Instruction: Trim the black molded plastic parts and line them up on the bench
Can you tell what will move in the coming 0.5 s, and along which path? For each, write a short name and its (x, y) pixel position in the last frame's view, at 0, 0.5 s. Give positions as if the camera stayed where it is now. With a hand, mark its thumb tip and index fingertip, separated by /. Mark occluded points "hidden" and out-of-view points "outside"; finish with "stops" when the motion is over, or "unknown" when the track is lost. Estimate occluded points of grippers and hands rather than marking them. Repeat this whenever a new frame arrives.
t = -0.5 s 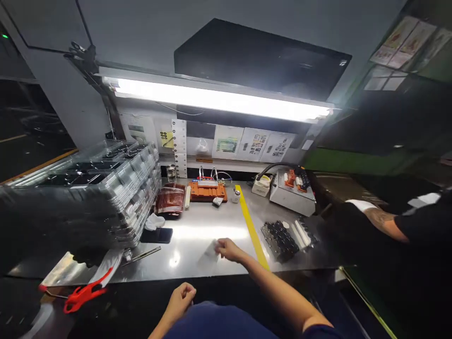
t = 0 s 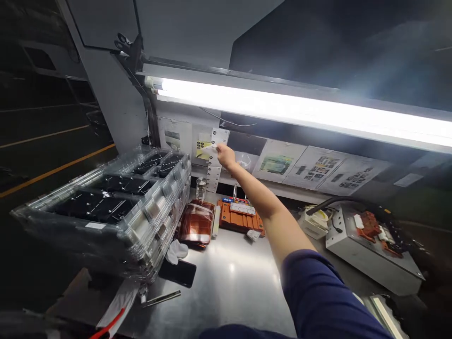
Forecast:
white folded tissue: (213, 148) (205, 144)
right hand: (218, 151)/(214, 151) (207, 148)/(208, 146)

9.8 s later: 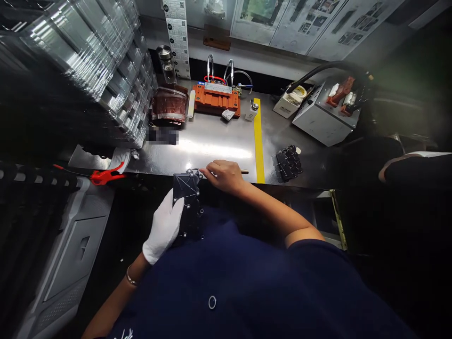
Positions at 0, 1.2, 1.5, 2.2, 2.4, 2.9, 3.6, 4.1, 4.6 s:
slim metal trimming knife: (222, 171) (218, 176) (216, 177) (213, 171) (212, 170) (211, 173) (211, 184) (207, 189) (202, 171)
black ribbed molded plastic part: (188, 201) (181, 199) (179, 200) (179, 198) (177, 198) (176, 197) (174, 199) (174, 198) (182, 183)
left hand: (184, 196)/(185, 185) (175, 193)/(180, 187) (172, 194)/(178, 188) (174, 193)/(178, 186) (171, 192)/(176, 187) (169, 192)/(175, 187) (166, 194)/(170, 187) (165, 194)/(169, 186) (177, 200)/(170, 208)
right hand: (198, 170)/(209, 175) (193, 186)/(207, 186) (191, 188)/(206, 187) (189, 186)/(205, 183) (187, 183)/(205, 182) (189, 185)/(206, 185) (189, 188)/(202, 190) (189, 190)/(201, 195) (189, 184)/(187, 170)

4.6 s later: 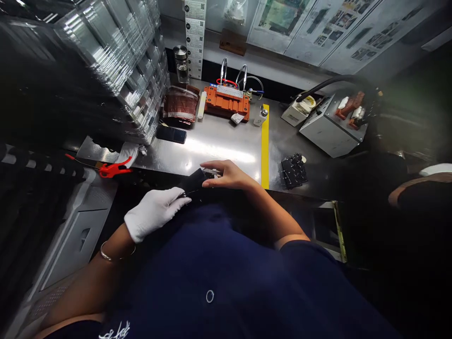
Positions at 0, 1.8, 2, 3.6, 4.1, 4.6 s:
slim metal trimming knife: (214, 172) (217, 186) (211, 187) (201, 180) (204, 196) (208, 192)
black ribbed molded plastic part: (191, 183) (164, 184) (162, 179) (108, 178) (118, 180) (127, 183)
left hand: (189, 200)/(180, 207) (180, 196)/(176, 184) (166, 177)/(174, 173) (127, 175)/(113, 160) unknown
right hand: (202, 185)/(199, 170) (196, 192)/(196, 177) (187, 192)/(191, 180) (201, 185)/(199, 185) (188, 198)/(187, 194) (191, 193)/(190, 190)

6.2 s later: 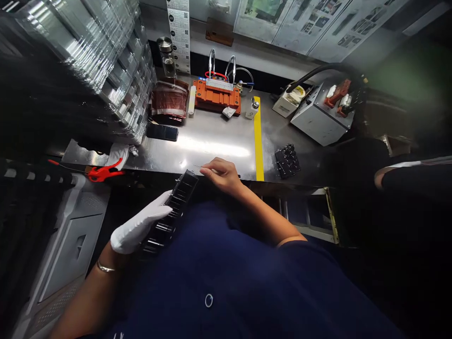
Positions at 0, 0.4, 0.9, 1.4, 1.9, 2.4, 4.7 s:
slim metal trimming knife: (214, 172) (240, 193) (285, 216) (296, 214) (291, 217) (310, 213) (301, 221)
black ribbed molded plastic part: hidden (183, 219) (236, 231) (248, 226) (259, 222) (258, 202) (270, 236)
right hand: (199, 171)/(199, 173) (225, 198)/(222, 197) (272, 225)/(267, 222) (290, 212)/(276, 210) (277, 202)/(269, 209) (294, 218)/(287, 208) (296, 222)/(285, 228)

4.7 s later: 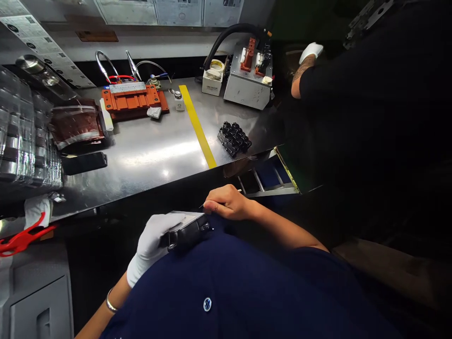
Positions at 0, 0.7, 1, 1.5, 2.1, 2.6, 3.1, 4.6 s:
slim metal trimming knife: (218, 201) (214, 187) (213, 188) (216, 188) (217, 179) (208, 189) (208, 195) (206, 194)
black ribbed molded plastic part: (185, 231) (178, 214) (179, 211) (181, 208) (180, 182) (173, 200) (178, 205) (173, 205)
left hand: (185, 227)/(186, 223) (177, 215)/(182, 206) (178, 211)/(184, 201) (181, 210)/(187, 203) (157, 184)/(134, 175) (173, 197)/(177, 189) (178, 202)/(183, 193) (176, 207)/(181, 199)
right hand: (203, 206)/(210, 212) (191, 228)/(206, 203) (189, 222)/(205, 200) (189, 217)/(214, 201) (200, 179)/(210, 187) (207, 187)/(198, 191) (201, 198)/(203, 200) (202, 191)/(204, 200)

